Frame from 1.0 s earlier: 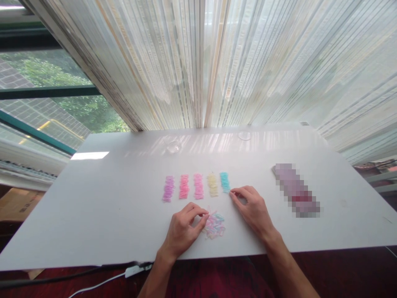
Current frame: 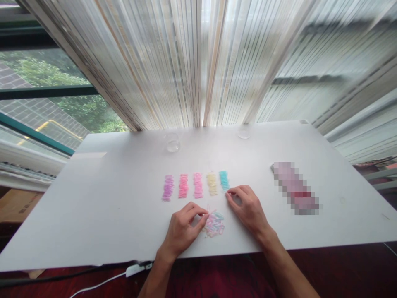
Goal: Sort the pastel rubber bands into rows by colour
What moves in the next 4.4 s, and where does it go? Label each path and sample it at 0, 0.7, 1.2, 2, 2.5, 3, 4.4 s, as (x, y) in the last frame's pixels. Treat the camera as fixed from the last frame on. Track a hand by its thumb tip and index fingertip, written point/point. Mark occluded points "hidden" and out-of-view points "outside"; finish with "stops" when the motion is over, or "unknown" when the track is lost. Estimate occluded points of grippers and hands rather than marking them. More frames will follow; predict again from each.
right hand: (229, 193)/(227, 195) (231, 194)/(228, 197) (230, 193)/(227, 196) (234, 192)/(230, 195) (230, 198)/(226, 199) (231, 194)/(226, 195) (222, 215)/(220, 217)

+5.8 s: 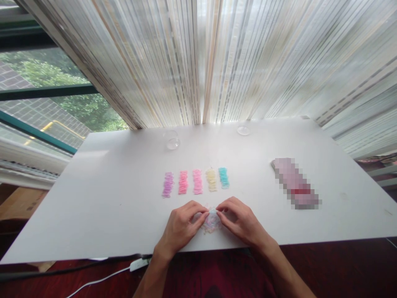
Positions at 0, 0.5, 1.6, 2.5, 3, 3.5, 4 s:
teal rubber band: (213, 210) (214, 213) (214, 211) (226, 186) (225, 187) hidden hidden
left hand: (206, 214)/(209, 215) (207, 215)/(211, 215) (210, 215)/(214, 214) (201, 211)/(202, 212) (202, 213)/(204, 209) (203, 213)/(206, 215) (205, 215)/(207, 212)
right hand: (220, 213)/(217, 213) (220, 213)/(218, 216) (218, 212)/(217, 215) (231, 186)/(229, 187) (228, 197)/(224, 197) (214, 213)/(211, 213) (215, 212)/(212, 214)

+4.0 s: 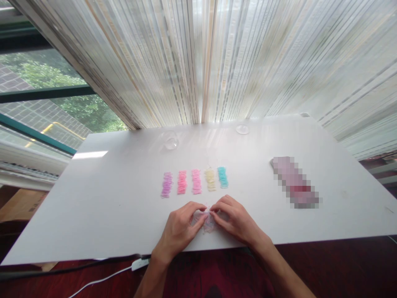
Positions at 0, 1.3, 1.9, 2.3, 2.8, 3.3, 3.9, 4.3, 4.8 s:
teal rubber band: (208, 210) (210, 209) (215, 208) (213, 211) (213, 213) (212, 212) (213, 211) (225, 185) (224, 186)
right hand: (214, 212)/(211, 214) (217, 212)/(215, 216) (223, 209)/(220, 212) (218, 215)/(215, 214) (217, 214)/(214, 217) (217, 213)/(214, 215) (219, 211)/(218, 214) (232, 186)/(229, 187) (232, 189)/(229, 189)

